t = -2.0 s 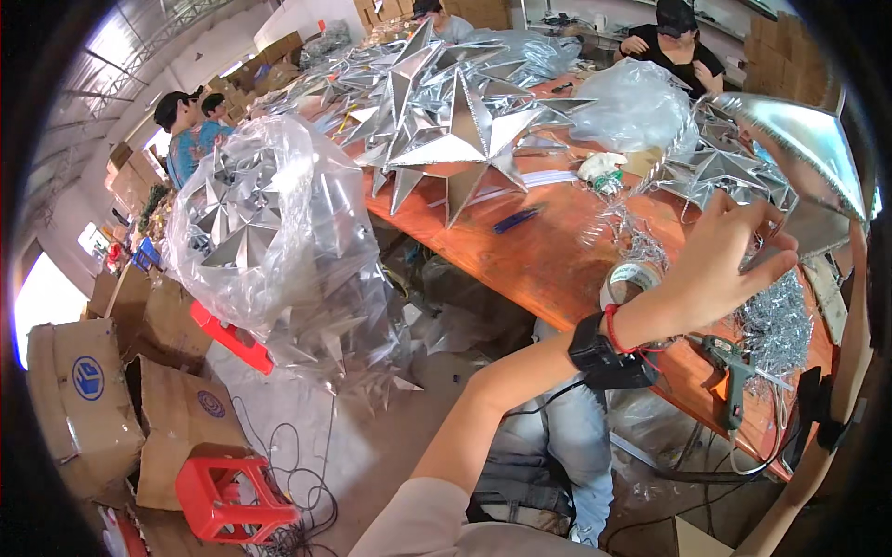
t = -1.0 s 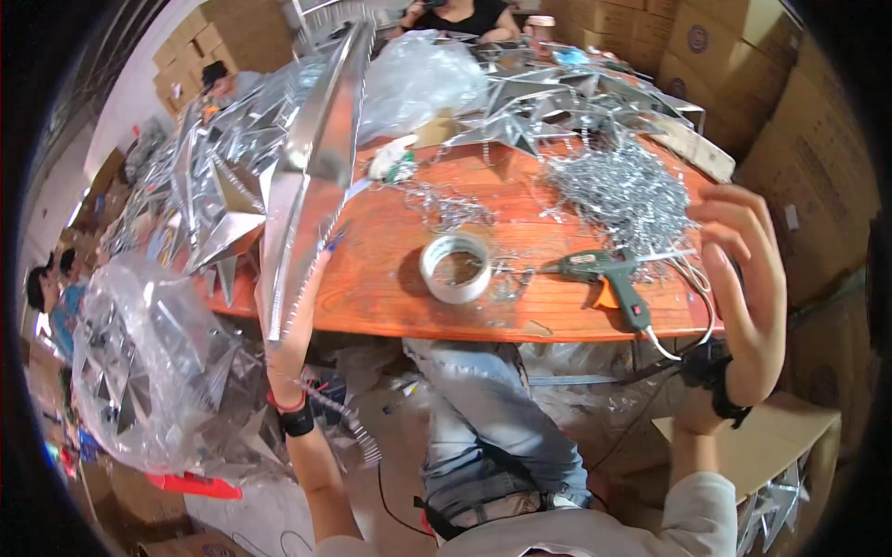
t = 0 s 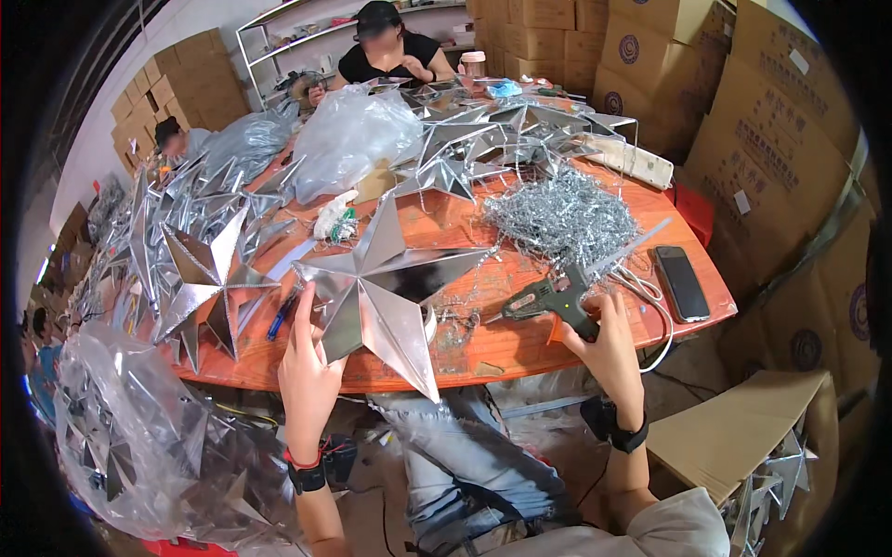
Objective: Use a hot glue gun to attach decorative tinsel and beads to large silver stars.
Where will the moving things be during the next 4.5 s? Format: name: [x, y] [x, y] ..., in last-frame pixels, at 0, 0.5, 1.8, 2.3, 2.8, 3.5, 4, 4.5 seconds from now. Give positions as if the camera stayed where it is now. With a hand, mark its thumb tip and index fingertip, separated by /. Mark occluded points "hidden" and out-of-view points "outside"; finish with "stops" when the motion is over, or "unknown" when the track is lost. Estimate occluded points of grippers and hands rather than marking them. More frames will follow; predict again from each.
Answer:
large silver star with tinsel trim: [368, 281] [389, 296] [380, 289] stops
dark green hot glue gun: [555, 298] [631, 266] [492, 268] [478, 278] [479, 275] [479, 278] [492, 284] [502, 298]
left hand: [329, 359]/[308, 288] [331, 345]/[327, 272] [293, 316]/[298, 301] stops
right hand: [566, 328]/[591, 305] [612, 310]/[618, 306] [485, 306]/[486, 275] [481, 308]/[483, 285] [483, 307]/[484, 282] [481, 313]/[484, 291] [500, 320]/[502, 288] [517, 327]/[511, 301]

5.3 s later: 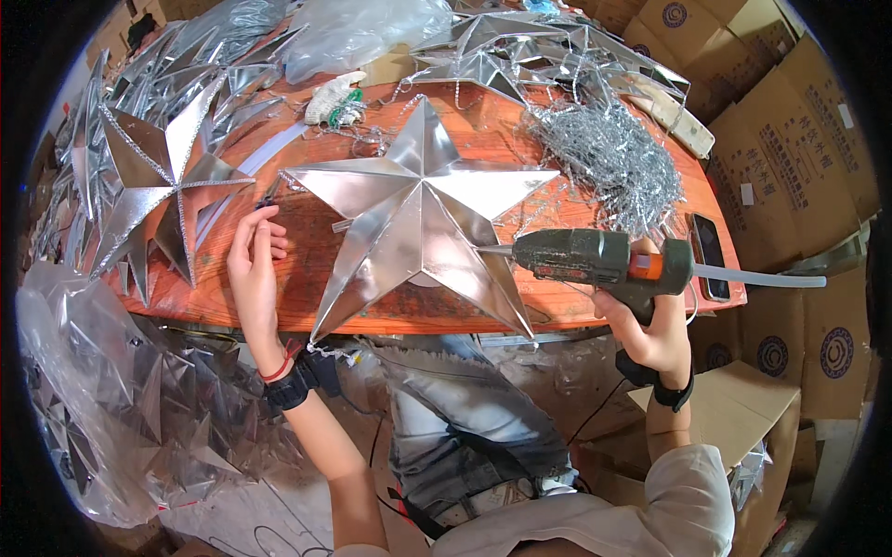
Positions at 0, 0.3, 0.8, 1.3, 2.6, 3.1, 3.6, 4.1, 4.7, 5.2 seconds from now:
dark green hot glue gun: [604, 262] [607, 269] [619, 262] [602, 264] [625, 295] [637, 312] [640, 321] [634, 315] [595, 241] [603, 246]
left hand: [264, 222]/[278, 212] [263, 221]/[276, 212] [258, 223]/[272, 213] [257, 222]/[269, 210] [257, 219]/[267, 209] [255, 220]/[266, 209] [255, 220]/[266, 208] [254, 221]/[263, 206] [288, 463]/[312, 425] [535, 379]/[544, 363]
right hand: [594, 303]/[609, 271] [598, 313]/[613, 275] [607, 302]/[620, 266] [605, 295]/[611, 255] [616, 337]/[631, 296] [633, 348]/[644, 310] [634, 358]/[645, 319] [634, 351]/[639, 316] [620, 239]/[629, 248] [659, 297]/[664, 292]

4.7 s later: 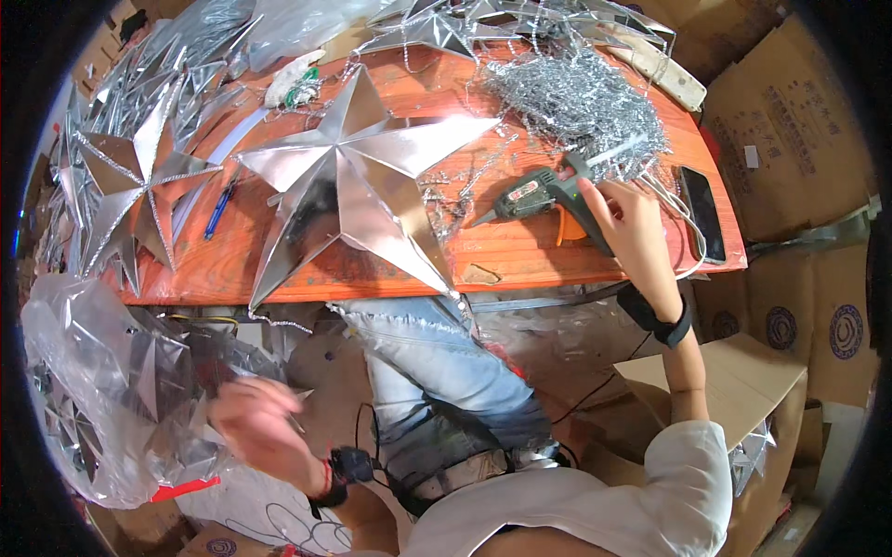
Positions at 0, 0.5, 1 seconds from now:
left hand: [232, 426]/[259, 392] [487, 346]/[500, 329] [506, 359]/[529, 360]
right hand: [583, 191]/[598, 202] [624, 254]/[627, 248] [560, 348]/[570, 331]

